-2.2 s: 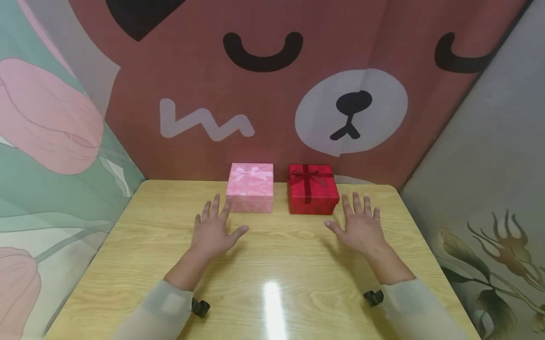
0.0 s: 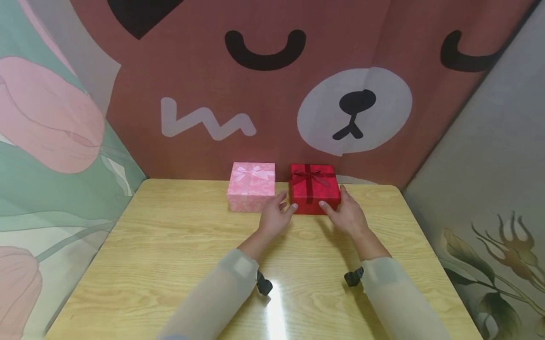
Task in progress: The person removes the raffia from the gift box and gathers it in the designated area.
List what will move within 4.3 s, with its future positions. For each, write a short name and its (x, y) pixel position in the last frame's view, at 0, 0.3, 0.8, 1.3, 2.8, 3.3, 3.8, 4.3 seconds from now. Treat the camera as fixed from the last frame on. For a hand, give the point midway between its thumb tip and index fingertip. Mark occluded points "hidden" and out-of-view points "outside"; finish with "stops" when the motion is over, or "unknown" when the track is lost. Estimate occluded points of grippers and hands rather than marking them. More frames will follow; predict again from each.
red gift box lid with ribbon bow: (314, 181) (314, 181) (314, 181) (314, 183) (309, 194) (308, 199) (306, 204) (305, 210)
red gift box base: (313, 206) (313, 207) (313, 207) (313, 208) (307, 222) (306, 228) (305, 234) (303, 241)
left hand: (293, 198) (297, 196) (297, 195) (297, 195) (290, 208) (288, 215) (287, 220) (285, 226)
right hand: (334, 194) (335, 193) (334, 193) (332, 194) (329, 209) (328, 214) (327, 220) (324, 226)

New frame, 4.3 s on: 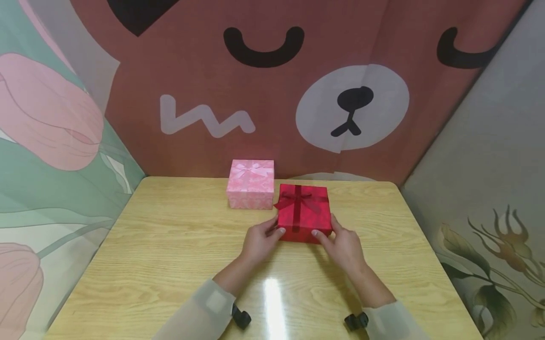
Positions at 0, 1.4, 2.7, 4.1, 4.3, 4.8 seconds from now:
red gift box lid with ribbon bow: (304, 207) (289, 221) (282, 217) (273, 203) (270, 202) (260, 206)
red gift box base: (302, 237) (288, 253) (281, 249) (282, 225) stops
left hand: (284, 222) (268, 240) (260, 234) (248, 223) (245, 222) (233, 219)
right hand: (323, 222) (311, 238) (303, 231) (298, 222) (295, 220) (284, 224)

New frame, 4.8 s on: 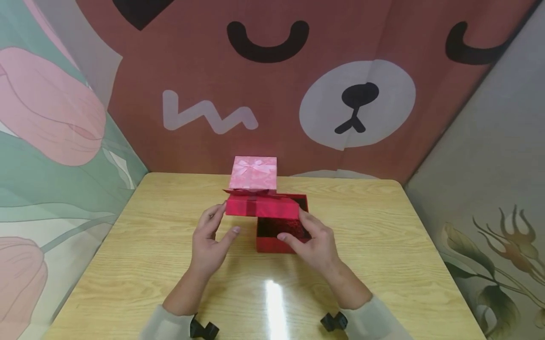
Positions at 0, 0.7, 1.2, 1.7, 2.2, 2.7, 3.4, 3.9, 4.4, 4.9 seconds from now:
red gift box lid with ribbon bow: (262, 204) (235, 206) (219, 208) (209, 214) (200, 218) (198, 217) (199, 217) (203, 211) (205, 208) (206, 206)
left hand: (235, 217) (209, 213) (192, 212) (175, 212) (167, 221) (172, 227) (177, 223) (183, 217) (187, 214) (187, 214)
right hand: (287, 222) (265, 226) (248, 229) (236, 235) (225, 231) (223, 226) (220, 224) (222, 218) (225, 216) (228, 216)

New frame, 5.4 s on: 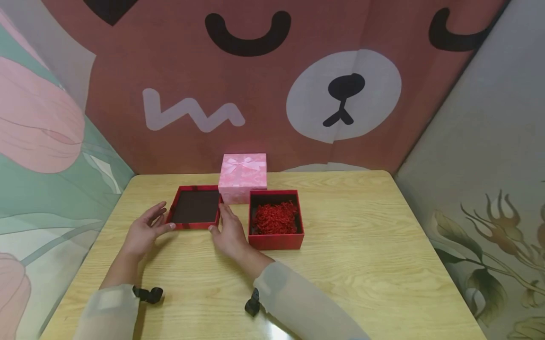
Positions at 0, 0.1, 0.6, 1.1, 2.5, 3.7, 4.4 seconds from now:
bunch of red raffia: (276, 218) (276, 218) (276, 218) (276, 218) (276, 218) (260, 216) (260, 219)
left hand: (171, 214) (170, 213) (179, 210) (192, 211) (236, 220) (256, 222) (256, 223)
right hand: (217, 214) (217, 214) (215, 218) (217, 215) (264, 206) (265, 215) (267, 218)

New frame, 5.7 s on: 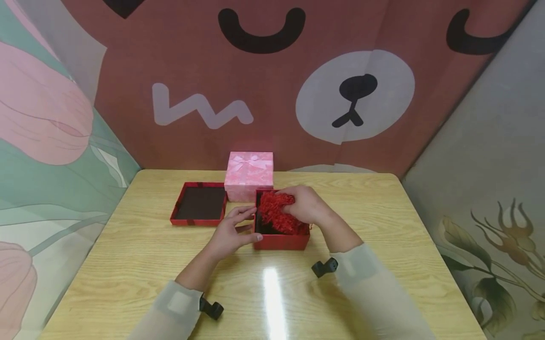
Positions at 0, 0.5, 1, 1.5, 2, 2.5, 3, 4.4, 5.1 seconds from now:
bunch of red raffia: (280, 212) (295, 208) (319, 209) (341, 218) (357, 230) (362, 235) (364, 235) (373, 232) (373, 232)
right hand: (281, 202) (295, 196) (320, 196) (342, 205) (360, 216) (368, 221) (368, 221) (337, 210) (305, 222)

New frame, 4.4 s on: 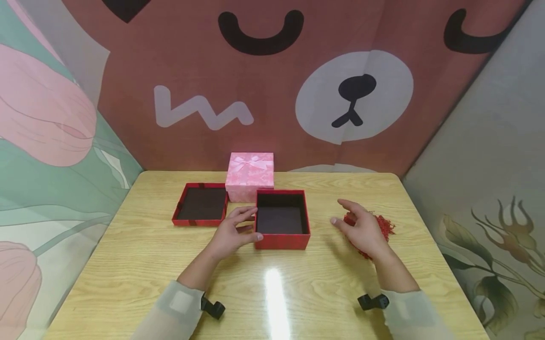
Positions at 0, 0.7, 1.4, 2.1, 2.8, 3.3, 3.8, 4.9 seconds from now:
red gift box base: (282, 220) (282, 220) (288, 220) (300, 218) (305, 206) (308, 196) (310, 187) (311, 178)
right hand: (337, 210) (305, 221) (310, 223) (322, 221) (328, 209) (331, 199) (333, 189) (334, 179)

